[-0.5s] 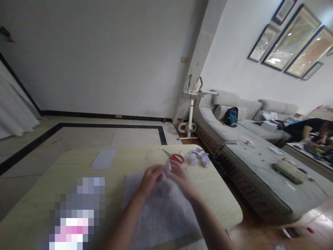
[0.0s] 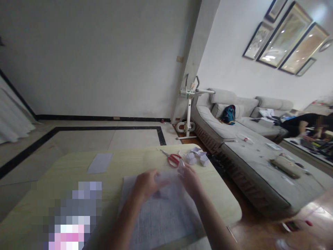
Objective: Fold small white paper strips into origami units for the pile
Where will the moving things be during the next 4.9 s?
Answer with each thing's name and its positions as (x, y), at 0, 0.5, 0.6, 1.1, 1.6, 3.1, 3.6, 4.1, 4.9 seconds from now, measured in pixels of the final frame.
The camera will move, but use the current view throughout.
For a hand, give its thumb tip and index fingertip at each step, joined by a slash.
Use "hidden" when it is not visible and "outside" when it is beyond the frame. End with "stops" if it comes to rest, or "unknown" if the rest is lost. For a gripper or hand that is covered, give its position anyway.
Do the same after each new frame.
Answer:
left hand: (166, 181)/(161, 178) (169, 181)/(168, 172) (170, 180)/(168, 170) (168, 174)/(169, 169) (166, 174)/(169, 167) (168, 172)/(166, 166) (167, 172)/(166, 167) (168, 172)/(167, 171) (168, 172)/(168, 171)

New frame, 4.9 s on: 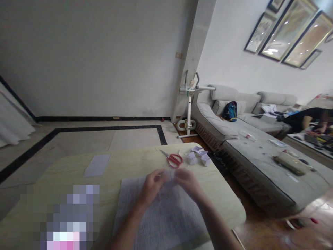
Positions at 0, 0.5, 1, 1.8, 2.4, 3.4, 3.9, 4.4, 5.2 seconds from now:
folded white paper strip: (169, 174) (169, 176) (170, 176) (170, 175) (173, 178) (203, 163) stops
white paper cover slip: (74, 211) (74, 211) (74, 211) (74, 211) (74, 211) (74, 211) (74, 211) (75, 209) (83, 174)
left hand: (167, 174)/(168, 172) (168, 175)/(168, 172) (167, 175)/(169, 172) (169, 176)/(169, 172) (171, 178)/(173, 173) (157, 179)/(163, 170) (160, 177)/(165, 171) (158, 175)/(162, 169) unknown
right hand: (173, 178)/(172, 179) (173, 177)/(172, 175) (171, 178)/(171, 177) (173, 181)/(172, 173) (172, 186)/(171, 174) (199, 166)/(203, 158) (100, 191)/(106, 189) (99, 195)/(101, 196) (90, 175)/(101, 175)

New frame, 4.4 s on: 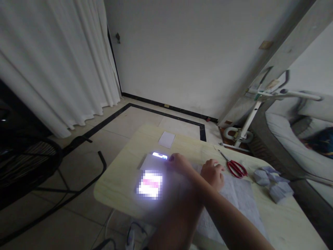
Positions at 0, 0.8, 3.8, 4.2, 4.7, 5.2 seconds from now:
white paper cover slip: (155, 164) (181, 143) (155, 169) stops
small white paper sheet: hidden hidden (194, 128) (219, 160) (219, 161) (226, 165)
right hand: (168, 163)/(169, 165) (183, 146)/(186, 149) (198, 132)/(195, 128) (221, 167)/(221, 158) unknown

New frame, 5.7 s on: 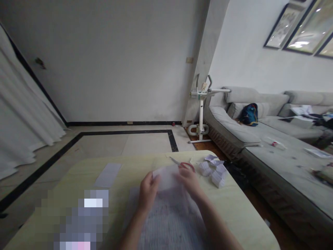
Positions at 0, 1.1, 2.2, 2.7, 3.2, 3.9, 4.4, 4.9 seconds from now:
small white paper sheet: (168, 178) (166, 174) (164, 175) (167, 184) (165, 184) (168, 181) (167, 185) (169, 188)
left hand: (161, 175)/(161, 175) (159, 173)/(160, 178) (161, 174)/(159, 171) (160, 175)/(160, 175) (157, 173)/(156, 179) (161, 175)/(162, 178) (163, 176)/(164, 181) (165, 177)/(168, 183)
right hand: (174, 174)/(177, 179) (175, 174)/(175, 176) (173, 178)/(174, 182) (174, 177)/(174, 179) (175, 175)/(177, 179) (179, 170)/(177, 176) (172, 176)/(169, 173) (171, 176)/(169, 180)

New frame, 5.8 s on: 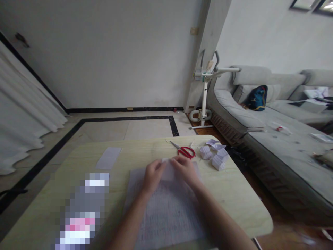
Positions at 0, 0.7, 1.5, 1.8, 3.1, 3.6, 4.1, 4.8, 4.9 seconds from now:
left hand: (167, 162)/(168, 165) (166, 161)/(167, 163) (165, 161)/(167, 164) (165, 161)/(167, 165) (165, 160)/(166, 164) (164, 160)/(166, 165) (164, 161)/(166, 168) (164, 160)/(164, 158) (165, 161)/(165, 158)

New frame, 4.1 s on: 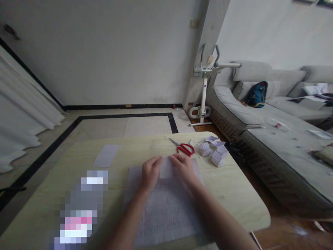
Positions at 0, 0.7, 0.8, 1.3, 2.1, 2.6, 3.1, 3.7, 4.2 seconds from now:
small white paper sheet: (166, 168) (166, 168) (167, 168) (167, 167) (164, 163) (165, 160) (163, 159) (163, 156) (162, 155)
left hand: (163, 158)/(165, 165) (163, 157)/(163, 155) (164, 158)/(164, 155) (164, 159)/(164, 156) (162, 157)/(162, 161) (163, 158)/(162, 164) (161, 157)/(160, 163) (162, 157)/(161, 164) (160, 156)/(159, 161)

